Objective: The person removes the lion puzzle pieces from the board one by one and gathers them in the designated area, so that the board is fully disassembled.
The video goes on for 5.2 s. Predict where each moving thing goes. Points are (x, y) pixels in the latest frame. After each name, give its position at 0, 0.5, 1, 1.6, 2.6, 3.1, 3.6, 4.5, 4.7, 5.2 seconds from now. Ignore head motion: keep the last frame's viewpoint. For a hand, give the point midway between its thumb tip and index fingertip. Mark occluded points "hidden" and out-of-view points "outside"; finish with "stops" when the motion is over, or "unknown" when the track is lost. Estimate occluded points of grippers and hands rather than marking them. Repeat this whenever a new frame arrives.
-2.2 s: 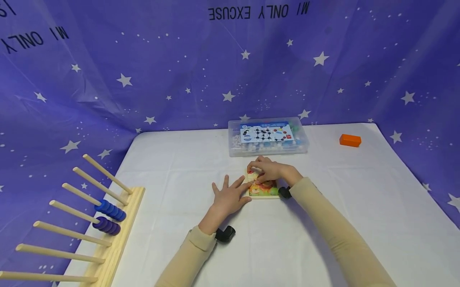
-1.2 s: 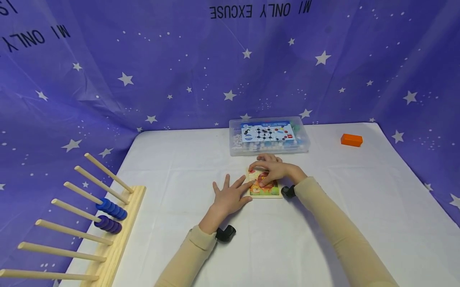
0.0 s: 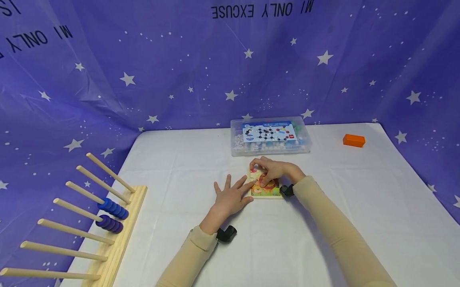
cream corner puzzle piece with red logo: (255, 173) (256, 174) (255, 173) (257, 172) (263, 170) (292, 169) stops
right hand: (255, 178) (255, 171) (254, 172) (255, 172) (262, 169) (292, 168) (265, 167) (261, 175) stops

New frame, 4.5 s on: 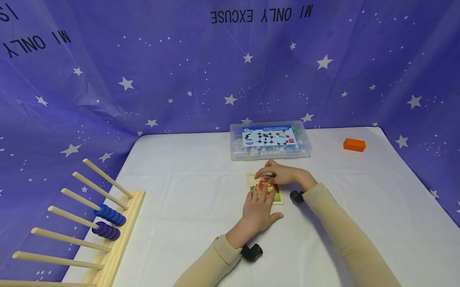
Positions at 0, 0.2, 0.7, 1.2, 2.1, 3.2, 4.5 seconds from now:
cream and red mane puzzle piece: (264, 179) (263, 179) (264, 178) (265, 177) (288, 172) (306, 177) hidden
right hand: (261, 180) (260, 182) (261, 182) (262, 180) (285, 176) (305, 179) (268, 180)

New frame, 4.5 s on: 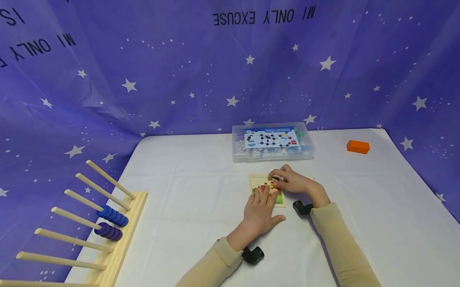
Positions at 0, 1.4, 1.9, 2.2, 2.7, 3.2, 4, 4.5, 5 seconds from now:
dark green corner puzzle piece: (277, 179) (323, 177) (330, 179) stops
right hand: (271, 182) (318, 179) (325, 181) (321, 179) (259, 185) stops

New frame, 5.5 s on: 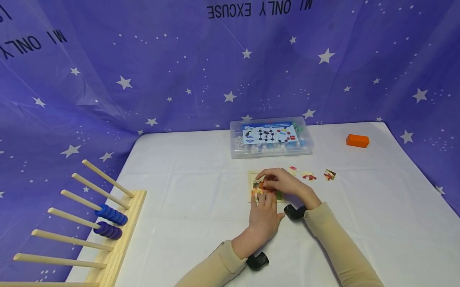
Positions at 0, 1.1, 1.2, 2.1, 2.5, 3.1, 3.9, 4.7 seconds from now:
green and orange edge puzzle piece: (259, 183) (294, 190) (295, 189) hidden hidden hidden hidden (296, 187)
red and yellow cross-shaped puzzle piece: (265, 185) (265, 185) (265, 185) (265, 185) (267, 185) (267, 184) (268, 186) (309, 192)
right hand: (259, 182) (298, 189) (299, 189) (277, 184) (269, 185) (269, 184) (269, 181) (313, 189)

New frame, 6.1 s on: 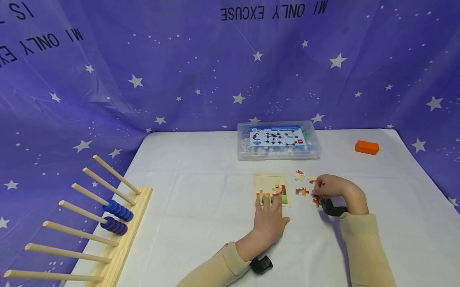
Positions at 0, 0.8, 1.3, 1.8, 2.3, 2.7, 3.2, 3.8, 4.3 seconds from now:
lion face and mane edge puzzle piece: (280, 190) (280, 190) (279, 189) (280, 189) (281, 187) (302, 184) (334, 194) (338, 197) (339, 198)
right hand: (315, 193) (282, 192) (282, 192) (284, 191) (285, 189) (308, 186) (340, 196) (343, 198) (304, 181)

